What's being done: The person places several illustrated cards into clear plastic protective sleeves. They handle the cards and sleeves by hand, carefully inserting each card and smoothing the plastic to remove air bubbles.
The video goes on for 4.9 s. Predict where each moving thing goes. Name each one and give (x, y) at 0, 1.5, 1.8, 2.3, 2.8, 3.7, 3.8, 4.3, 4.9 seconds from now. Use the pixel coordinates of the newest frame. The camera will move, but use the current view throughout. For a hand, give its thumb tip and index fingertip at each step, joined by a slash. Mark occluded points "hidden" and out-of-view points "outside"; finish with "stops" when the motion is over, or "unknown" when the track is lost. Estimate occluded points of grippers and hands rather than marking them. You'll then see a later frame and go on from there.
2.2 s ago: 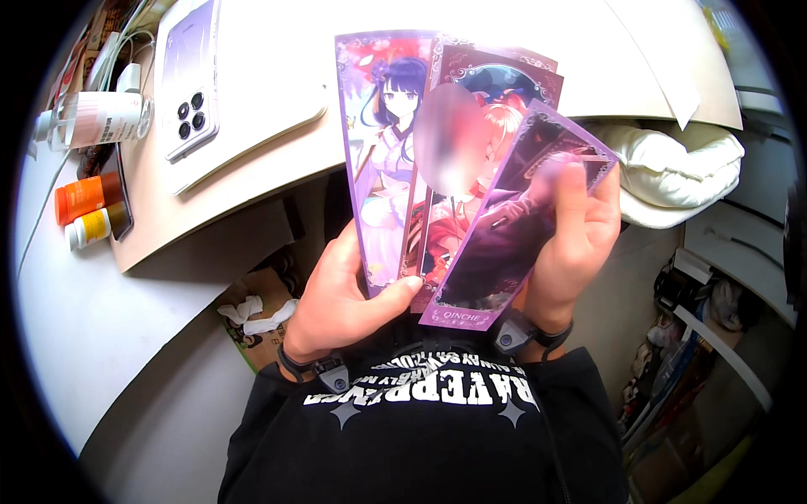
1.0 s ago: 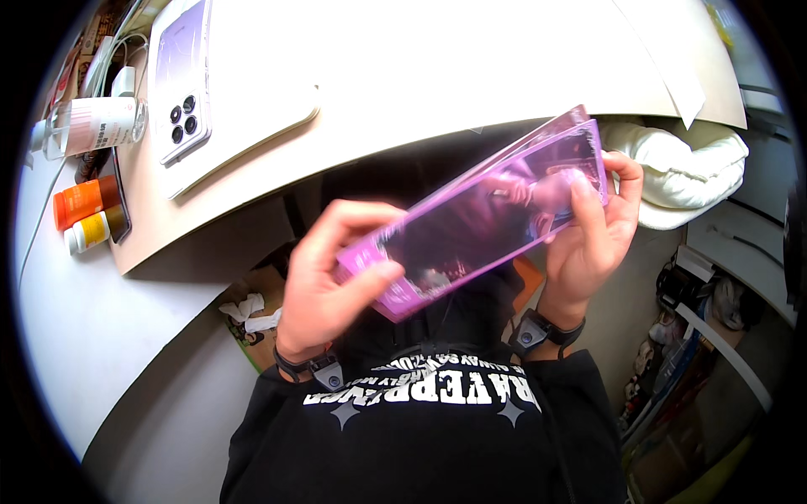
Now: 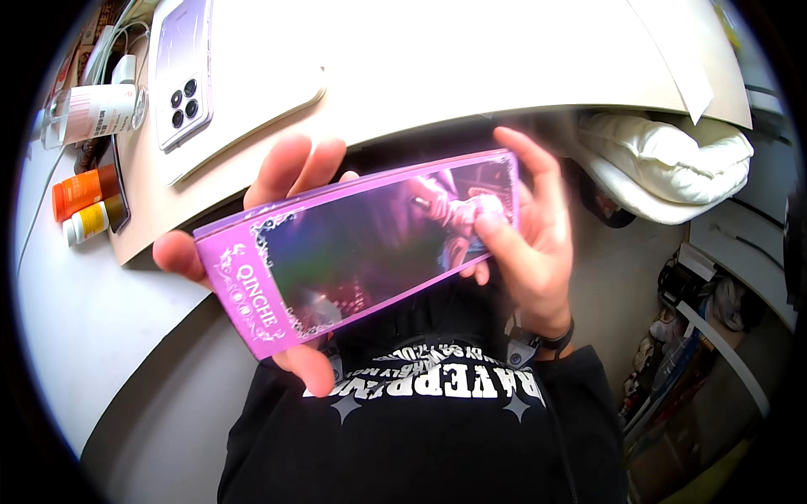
purple QINCHE illustrated card: (376, 246) (366, 256) (373, 259) (371, 256) (448, 200) (541, 176) (538, 174) (540, 187) (563, 159)
stack of illustrated cards: hidden hidden hidden hidden hidden (438, 138) (435, 142) (420, 166) (427, 141)
left hand: (314, 410)/(164, 233) (222, 381)/(202, 199) (194, 356)/(224, 192) (208, 379)/(203, 214) (327, 226)/(353, 170) (412, 249)/(399, 196) (414, 252)/(395, 196) (383, 217)/(375, 180) (396, 221)/(369, 174)
right hand: (479, 214)/(504, 132) (457, 315)/(486, 186) (465, 302)/(478, 211) (462, 295)/(479, 177) (521, 231)/(602, 114) (508, 202)/(546, 138) (509, 200)/(543, 138) (514, 200)/(534, 140) (528, 190)/(551, 132)

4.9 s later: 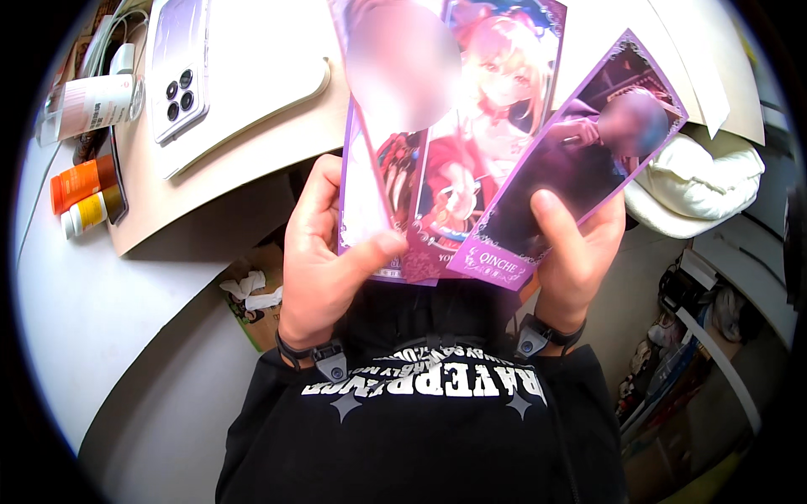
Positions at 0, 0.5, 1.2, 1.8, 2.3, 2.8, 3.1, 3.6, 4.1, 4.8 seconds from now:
purple QINCHE illustrated card: (577, 166) (586, 177) (613, 186) (559, 187) (513, 185) (600, 171) (573, 176) (571, 180) (572, 170) (590, 165)
stack of illustrated cards: (435, 141) (435, 142) (433, 158) (438, 150) (435, 149) (478, 206) (447, 222) (448, 242) (350, 141) (237, 44)
left hand: (400, 226)/(372, 174) (377, 219)/(355, 162) (386, 227)/(353, 149) (415, 250)/(390, 178) (414, 251)/(427, 201) (423, 271)/(440, 229) (403, 254)/(420, 183) (414, 253)/(439, 187) (284, 197)/(262, 124) (195, 92)/(179, 52)
right hand: (540, 197)/(566, 136) (556, 202)/(581, 138) (598, 197)/(621, 137) (527, 224)/(548, 159) (480, 243)/(491, 179) (572, 206)/(589, 148) (551, 206)/(565, 151) (556, 214)/(560, 152) (555, 221)/(568, 142) (576, 211)/(598, 134)

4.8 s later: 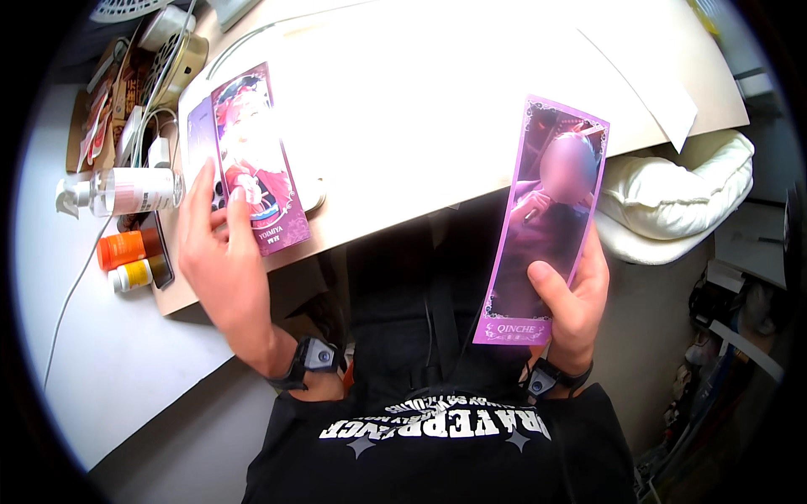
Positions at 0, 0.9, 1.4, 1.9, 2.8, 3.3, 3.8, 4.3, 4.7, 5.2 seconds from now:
purple QINCHE illustrated card: (545, 224) (563, 244) (584, 247) (598, 196) hidden hidden hidden hidden hidden hidden
clear plastic sleeve: hidden hidden (383, 143) (388, 242) (434, 310) (458, 380) (463, 389) (456, 354) (440, 357) (439, 340)
left hand: (230, 199)/(213, 164) (421, 140)/(394, 82) (399, 133)/(372, 83) (374, 254)/(310, 146) (403, 343)/(413, 261) (475, 359)/(507, 311) (481, 347)/(488, 333) (451, 335)/(455, 326) (437, 342)/(445, 326) (433, 341)/(435, 288)
right hand: (535, 267)/(551, 193) (560, 281)/(566, 221) (579, 285)/(581, 222) (596, 227)/(619, 145) (487, 314)/(506, 257) (498, 372)/(522, 327) (510, 360)/(507, 334) (485, 351)/(477, 333) (468, 347)/(460, 338) (469, 314)/(471, 319)

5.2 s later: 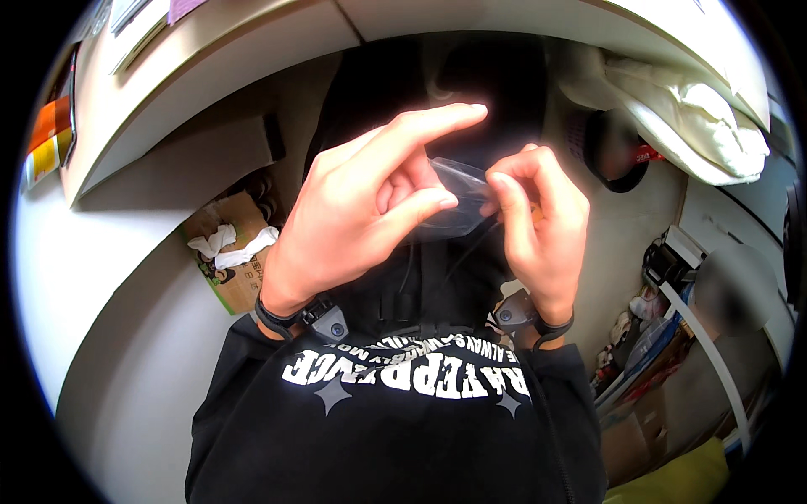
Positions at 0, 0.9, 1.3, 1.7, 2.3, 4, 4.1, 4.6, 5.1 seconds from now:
purple QINCHE illustrated card: hidden hidden hidden (664, 6) (671, 44) (604, 126) (607, 128) (632, 142) (576, 135)
clear plastic sleeve: (454, 202) (468, 207) (443, 222) (452, 207) (469, 156) (433, 205) (432, 210) (439, 203) (455, 189)
left hand: (446, 202)/(470, 112) (421, 223)/(486, 176) (401, 246)/(452, 185) (404, 237)/(457, 164) (414, 191)/(463, 105) (418, 202)/(417, 97) (419, 199)/(416, 94) (423, 195)/(427, 94) (430, 187)/(444, 107)
right hand: (497, 172)/(500, 178) (622, 116)/(639, 72) outside (679, 46)/(709, 61) (678, 65)/(661, 65) (585, 169)/(577, 163) (585, 170)/(580, 161) (601, 178)/(604, 130) (544, 187)/(546, 167)

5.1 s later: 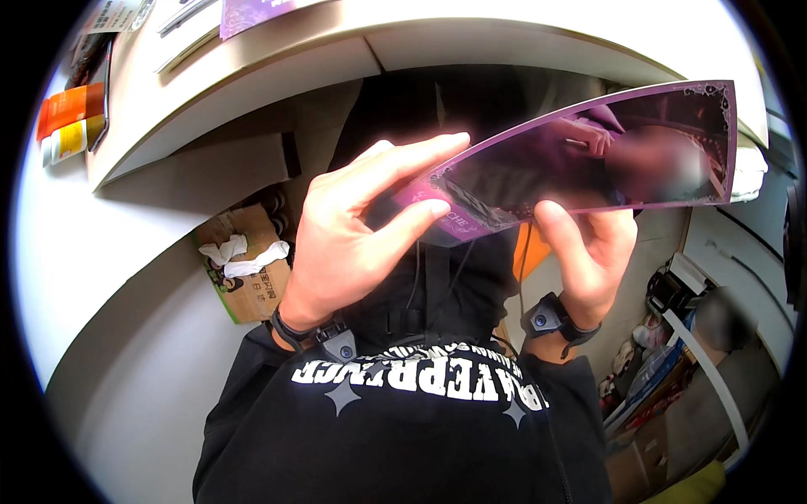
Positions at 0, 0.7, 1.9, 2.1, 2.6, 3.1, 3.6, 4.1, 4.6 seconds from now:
purple QINCHE illustrated card: (567, 161) (534, 182) (447, 217) (441, 212) (450, 237) (459, 262) (459, 267) (463, 275) (452, 269)
clear plastic sleeve: (460, 208) (466, 219) (453, 220) (447, 215) (408, 184) (459, 253) (459, 262) (463, 268) (453, 260)
left hand: (439, 206)/(454, 136) (442, 228)/(468, 152) (450, 229)/(467, 166) (445, 225)/(461, 168) (434, 202)/(442, 143) (438, 200)/(449, 189) (436, 215)/(446, 202) (453, 219)/(458, 207) (437, 209)/(452, 184)
right hand: (540, 209)/(541, 191) (625, 204)/(677, 136) (472, 244)/(487, 224) (466, 236)/(482, 217) (477, 216)/(487, 172) (499, 198)/(481, 169) (481, 203)/(489, 186) (474, 226)/(481, 225) (562, 196)/(555, 210)

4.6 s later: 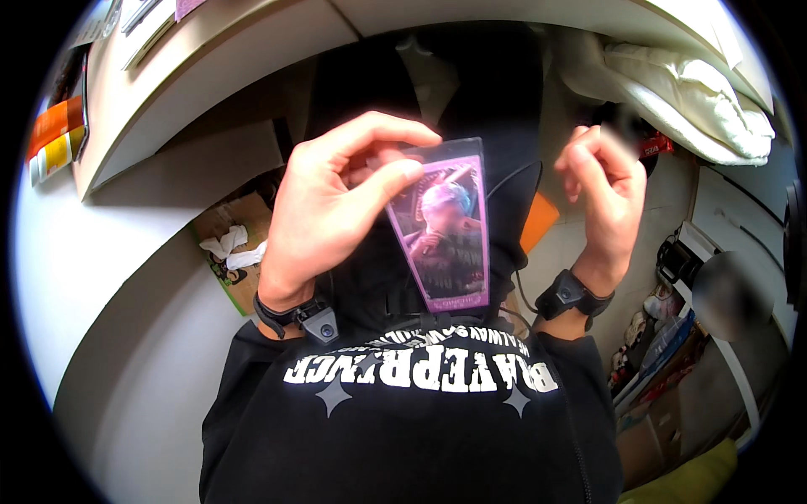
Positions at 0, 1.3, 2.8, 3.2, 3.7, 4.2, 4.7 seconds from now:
purple QINCHE illustrated card: (444, 237) (477, 240) (438, 228) (441, 225) (439, 243) (444, 249) (451, 247)
clear plastic sleeve: (444, 227) (477, 232) (441, 222) (444, 218) (442, 237) (446, 245) (454, 243)
left hand: (422, 171)/(437, 143) (453, 171)/(448, 180) (436, 174)/(446, 109) (451, 172)/(448, 104) (455, 180)/(452, 69) (452, 187)/(478, 97) (463, 190)/(480, 88)
right hand: (561, 150)/(556, 167) (478, 170)/(488, 175) (495, 164)/(491, 135) (489, 151)/(492, 118) (477, 156)/(487, 148) (482, 175)/(494, 168) (489, 167)/(496, 162)

